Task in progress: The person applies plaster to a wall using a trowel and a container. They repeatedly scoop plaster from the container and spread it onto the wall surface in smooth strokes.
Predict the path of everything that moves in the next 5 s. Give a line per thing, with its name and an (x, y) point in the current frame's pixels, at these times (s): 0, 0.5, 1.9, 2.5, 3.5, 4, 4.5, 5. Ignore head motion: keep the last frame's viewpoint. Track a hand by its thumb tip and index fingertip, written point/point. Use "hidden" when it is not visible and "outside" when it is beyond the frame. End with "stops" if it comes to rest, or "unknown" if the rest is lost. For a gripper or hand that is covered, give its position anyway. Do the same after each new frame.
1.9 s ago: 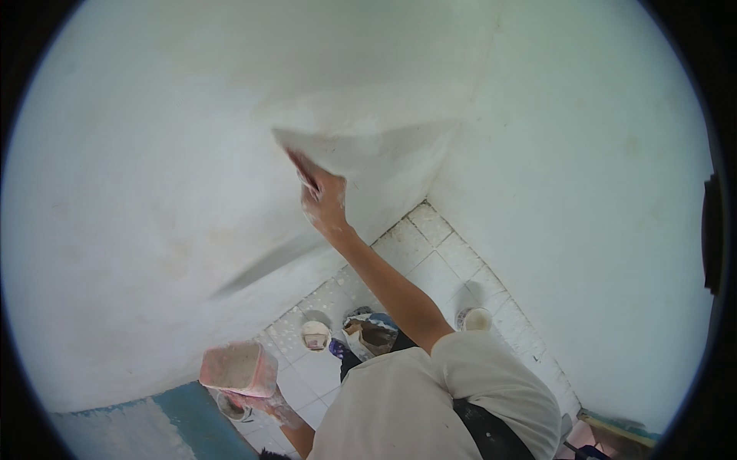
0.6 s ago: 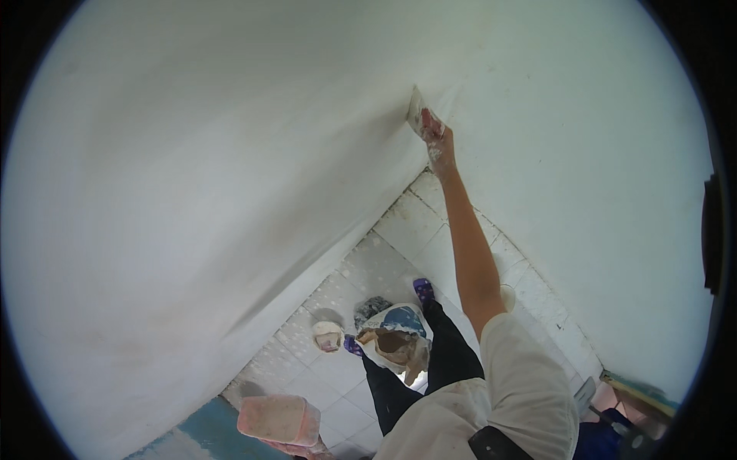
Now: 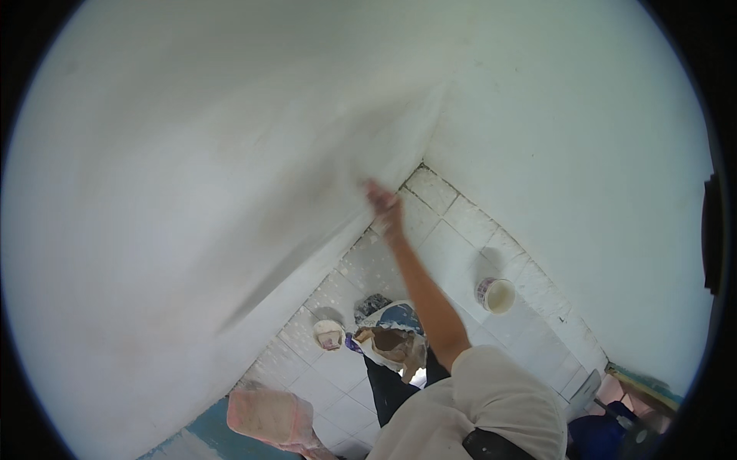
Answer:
pink rectangular plaster container: (269, 416) (265, 388) hidden hidden hidden hidden hidden hidden
red plaster scraper: (368, 186) (393, 124) hidden hidden hidden hidden hidden hidden
left hand: (247, 423)/(239, 400) (246, 393)/(244, 373) unknown
right hand: (385, 194)/(371, 173) (395, 135)/(397, 121) unknown

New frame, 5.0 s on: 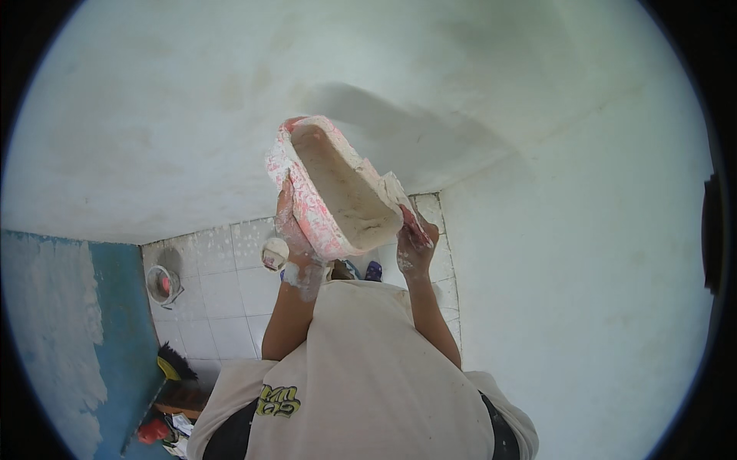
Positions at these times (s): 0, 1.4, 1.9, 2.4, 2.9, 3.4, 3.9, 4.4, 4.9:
pink rectangular plaster container: (334, 187) (321, 188) (295, 165) (240, 220) (211, 225) (280, 265) (299, 262) (312, 235) (329, 214)
red plaster scraper: (404, 206) (509, 112) (452, 107) (367, 220) (339, 243) (361, 179) (334, 198) (354, 210) (521, 108)
left hand: (281, 182)/(305, 159) (304, 203)/(302, 168) (247, 174)/(257, 152) (186, 244)/(199, 210) (167, 257)/(174, 222) (232, 256)/(260, 225) (258, 223)/(284, 199) (263, 205)/(285, 184) (280, 202)/(309, 168)
right hand: (397, 225)/(398, 202) (516, 110)/(512, 104) (462, 133)/(469, 119) (353, 267)/(378, 244) (339, 287)/(355, 258) (367, 224)/(384, 211) (355, 222)/(354, 210) (370, 231)/(366, 206) (510, 114)/(519, 105)

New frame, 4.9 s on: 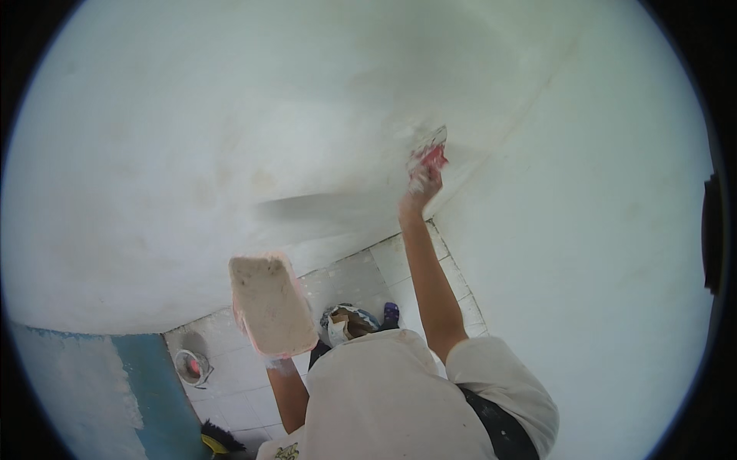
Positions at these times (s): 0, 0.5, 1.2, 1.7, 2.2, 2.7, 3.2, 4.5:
pink rectangular plaster container: (273, 306) (251, 300) (272, 316) (281, 293) (300, 301) (294, 290) (354, 273) (358, 272)
red plaster scraper: (430, 151) (320, 163) (411, 237) (455, 198) (432, 125) (430, 120) (465, 152) (475, 133)
left hand: (237, 306)/(251, 277) (226, 304)/(235, 274) (240, 320)/(257, 289) (242, 303)/(263, 247) (269, 305)/(276, 272) (268, 291)/(278, 265) (330, 277)/(338, 237) (325, 273)/(339, 236)
right hand: (419, 161)/(427, 148) (312, 183)/(325, 161) (416, 248)/(421, 237) (459, 193)/(459, 184) (424, 131)/(431, 120) (415, 129)/(437, 116) (470, 151)/(469, 144) (471, 136)/(473, 130)

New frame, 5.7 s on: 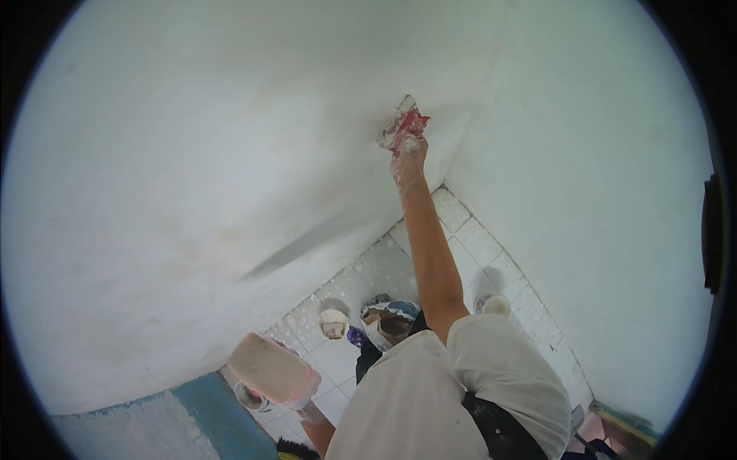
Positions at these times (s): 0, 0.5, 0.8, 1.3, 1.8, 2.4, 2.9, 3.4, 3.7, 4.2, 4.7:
pink rectangular plaster container: (274, 371) (260, 345) (297, 338) (276, 346) (258, 364) (285, 333) (260, 305) (240, 340) (224, 351) (208, 407) (216, 419)
red plaster scraper: (404, 125) (381, 146) (365, 134) (386, 127) (312, 180) (410, 118) (350, 126) (250, 235) (267, 320) (235, 429) hidden
left hand: (249, 374)/(251, 351) (240, 347)/(241, 326) (270, 346)/(275, 319) (254, 351)/(265, 326) (239, 375)/(244, 350) (257, 338)/(271, 308) (248, 315)/(260, 294) (219, 348)/(229, 322) (197, 362)/(198, 339) (183, 413)/(177, 396) (193, 427)/(187, 406)
right hand: (400, 127)/(403, 117) (366, 155)/(373, 137) (364, 151)/(374, 123) (382, 134)/(385, 133) (318, 194)/(316, 170) (407, 130)/(410, 117) (349, 136)/(347, 121) (256, 245)/(248, 234) (282, 343)/(279, 324) (243, 432)/(218, 418) (296, 412)/(273, 398)

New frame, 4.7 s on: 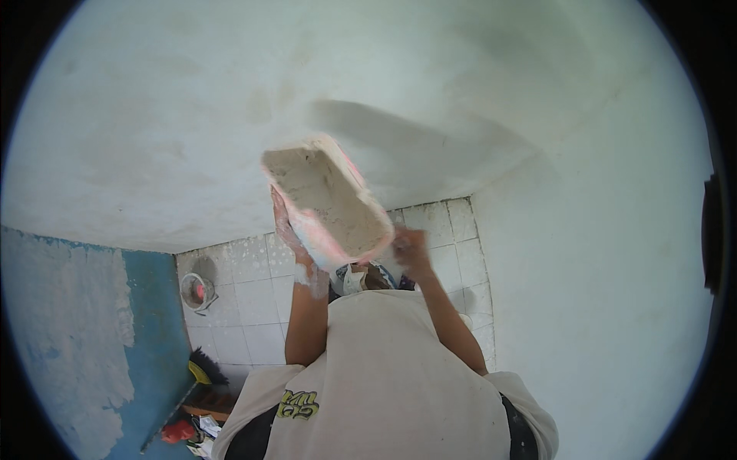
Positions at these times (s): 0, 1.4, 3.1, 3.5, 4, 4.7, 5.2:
pink rectangular plaster container: (327, 204) (321, 186) (361, 194) (361, 191) (396, 178) hidden hidden
red plaster scraper: hidden (305, 178) (494, 121) (463, 96) (466, 118) (484, 107) (526, 102)
left hand: (277, 203)/(284, 177) (269, 169)/(288, 141) (331, 202)/(335, 181) (340, 185)/(341, 171) (384, 169)/(379, 159) unknown
right hand: (394, 252)/(381, 225) (317, 198)/(321, 191) (484, 115)/(490, 109) (464, 104)/(470, 93) (468, 120)/(476, 114) (489, 112)/(490, 105) (524, 101)/(525, 97)

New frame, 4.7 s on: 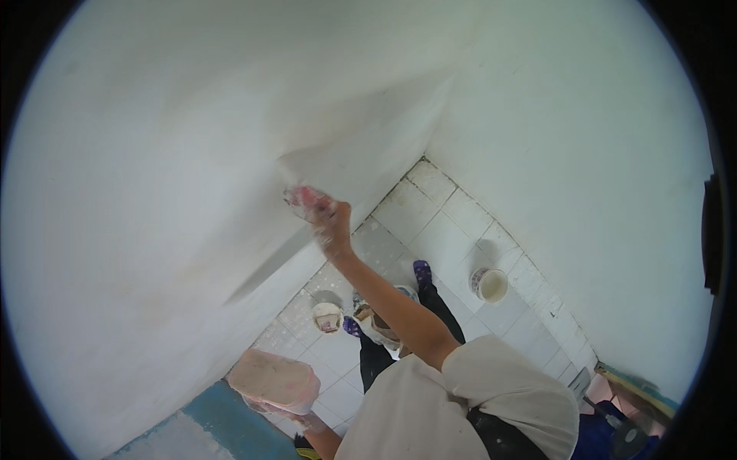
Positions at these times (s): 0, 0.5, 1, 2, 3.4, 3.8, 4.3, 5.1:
red plaster scraper: (302, 194) (370, 111) (360, 121) (368, 307) hidden hidden hidden hidden
right hand: (317, 196)/(311, 177) (362, 114)/(360, 101) (356, 140)/(368, 115) (375, 320)/(348, 260) unknown

